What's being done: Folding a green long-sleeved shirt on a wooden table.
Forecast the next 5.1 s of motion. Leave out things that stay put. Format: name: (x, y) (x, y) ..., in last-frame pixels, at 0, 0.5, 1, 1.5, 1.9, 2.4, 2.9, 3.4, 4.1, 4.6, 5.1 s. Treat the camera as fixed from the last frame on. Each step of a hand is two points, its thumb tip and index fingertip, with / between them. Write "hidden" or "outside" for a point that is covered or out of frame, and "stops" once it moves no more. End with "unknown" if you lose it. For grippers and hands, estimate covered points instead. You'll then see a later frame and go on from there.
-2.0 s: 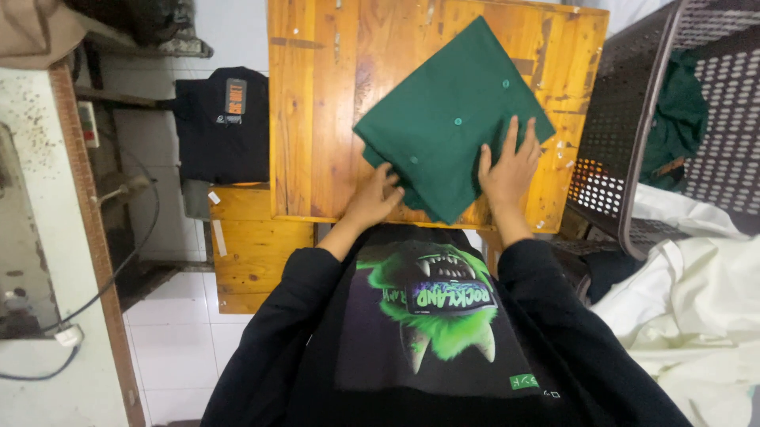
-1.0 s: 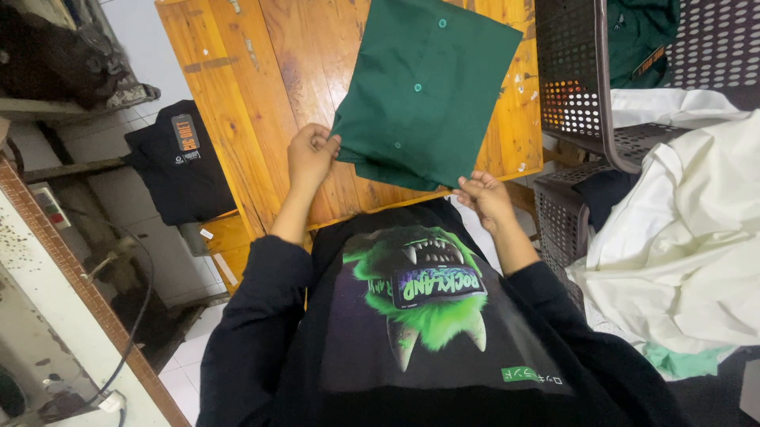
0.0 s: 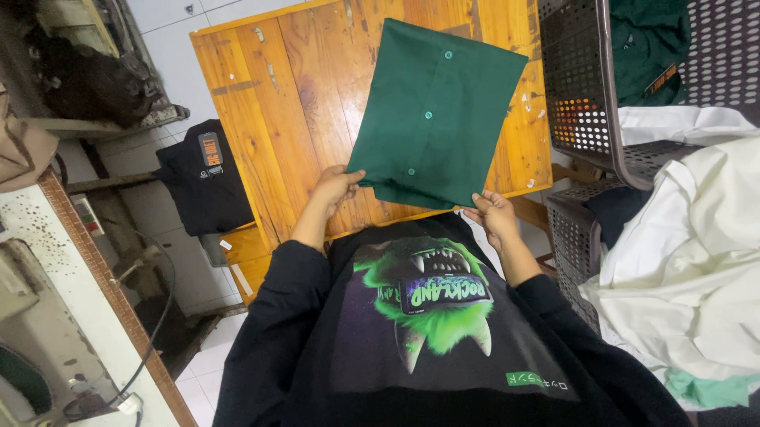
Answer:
green button-up shirt: (433, 115) (432, 120) (426, 130) (417, 167) (407, 121) (403, 103) (405, 95) (397, 137) (394, 150) (368, 154) (369, 161)
left hand: (366, 175)/(360, 174) (371, 182)/(364, 179) (370, 174)/(331, 144) (337, 177)/(331, 162) (317, 94)/(306, 85) (366, 159)/(345, 144) (343, 89)/(327, 86) (357, 208)/(355, 207) (319, 129)/(314, 123) (317, 137)/(312, 133) (337, 161)/(318, 137)
right hand: (476, 196)/(477, 194) (481, 194)/(479, 188) (495, 183)/(503, 168) (505, 169)/(510, 154) (489, 50)/(492, 56) (474, 141)/(490, 137) (488, 96)/(485, 99) (465, 185)/(473, 173) (337, 91)/(321, 75) (348, 150)/(336, 160) (341, 150)/(328, 165)

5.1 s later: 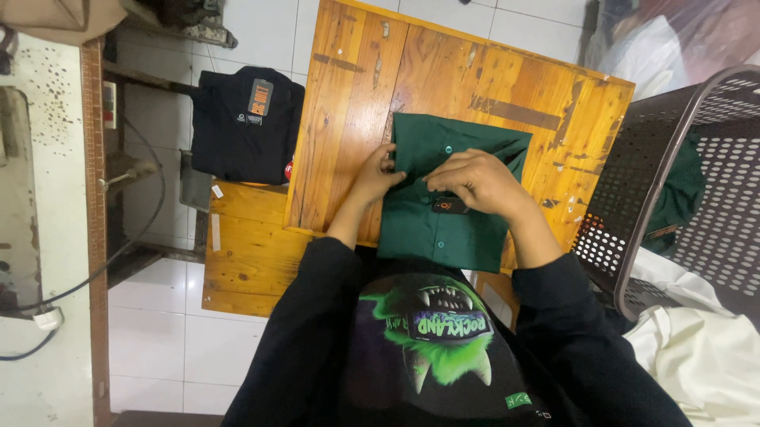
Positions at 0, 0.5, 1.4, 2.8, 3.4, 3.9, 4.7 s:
green button-up shirt: (446, 196) (449, 190) (457, 186) (488, 176) (485, 179) stops
left hand: (403, 177)/(394, 147) (415, 172)/(397, 156) (399, 121)/(399, 119) (414, 210)/(433, 199) (402, 202)/(400, 203) (387, 199)/(400, 201) (390, 206)/(396, 203)
right hand: (444, 181)/(427, 189) (512, 149)/(524, 135) (533, 136)/(542, 131) (439, 233)/(449, 217) (435, 224)/(442, 226) (443, 244)/(455, 246) (503, 257)/(505, 268)

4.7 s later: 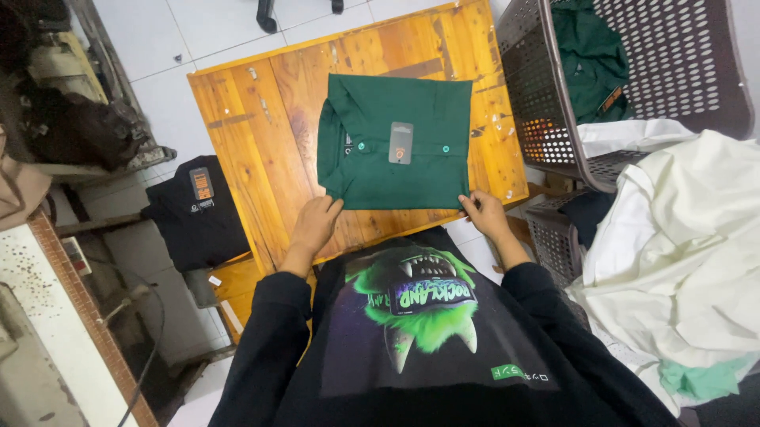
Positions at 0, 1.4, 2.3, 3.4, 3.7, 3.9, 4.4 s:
green button-up shirt: (397, 142) (403, 154) (402, 145) (398, 139) (395, 139) (373, 144) (362, 145)
left hand: (337, 211)/(341, 206) (374, 188)/(360, 157) (352, 130)/(328, 106) (355, 210)/(347, 213) (342, 207)/(327, 213) (283, 188)/(271, 198) (341, 200)/(334, 199)
right hand: (458, 201)/(467, 209) (447, 151)/(457, 122) (440, 96)/(445, 66) (472, 176)/(475, 179) (467, 184)/(473, 181) (437, 219)/(440, 220) (426, 167)/(423, 143)

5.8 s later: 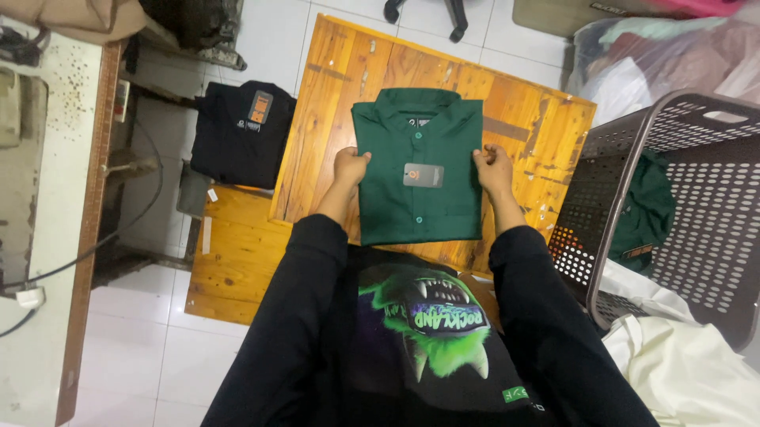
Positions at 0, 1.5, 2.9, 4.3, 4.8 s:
green button-up shirt: (418, 168) (405, 183) (390, 188) (388, 184) (389, 181)
left hand: (377, 157)/(370, 156) (353, 171)/(344, 170) (344, 186)/(335, 178) (340, 167)/(334, 168) (335, 165)/(328, 153)
right hand: (473, 154)/(486, 149) (460, 167)/(463, 164) (342, 170)/(350, 169) (438, 110)/(448, 106) (440, 141)/(441, 141)

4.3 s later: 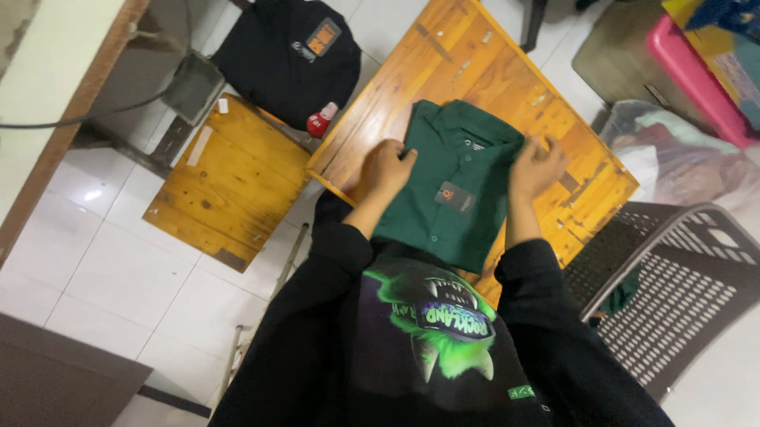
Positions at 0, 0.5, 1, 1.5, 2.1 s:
green button-up shirt: (454, 187) (451, 184) (379, 185) (229, 130) (251, 46)
left hand: (415, 151)/(402, 148) (408, 146)/(404, 130) (306, 164)/(305, 154) (134, 101)/(136, 86) (184, 15)/(189, 8)
right hand: (535, 138)/(547, 139) (516, 166)/(515, 166) (453, 175)/(453, 168) (315, 179)/(310, 168) (307, 74)/(316, 72)

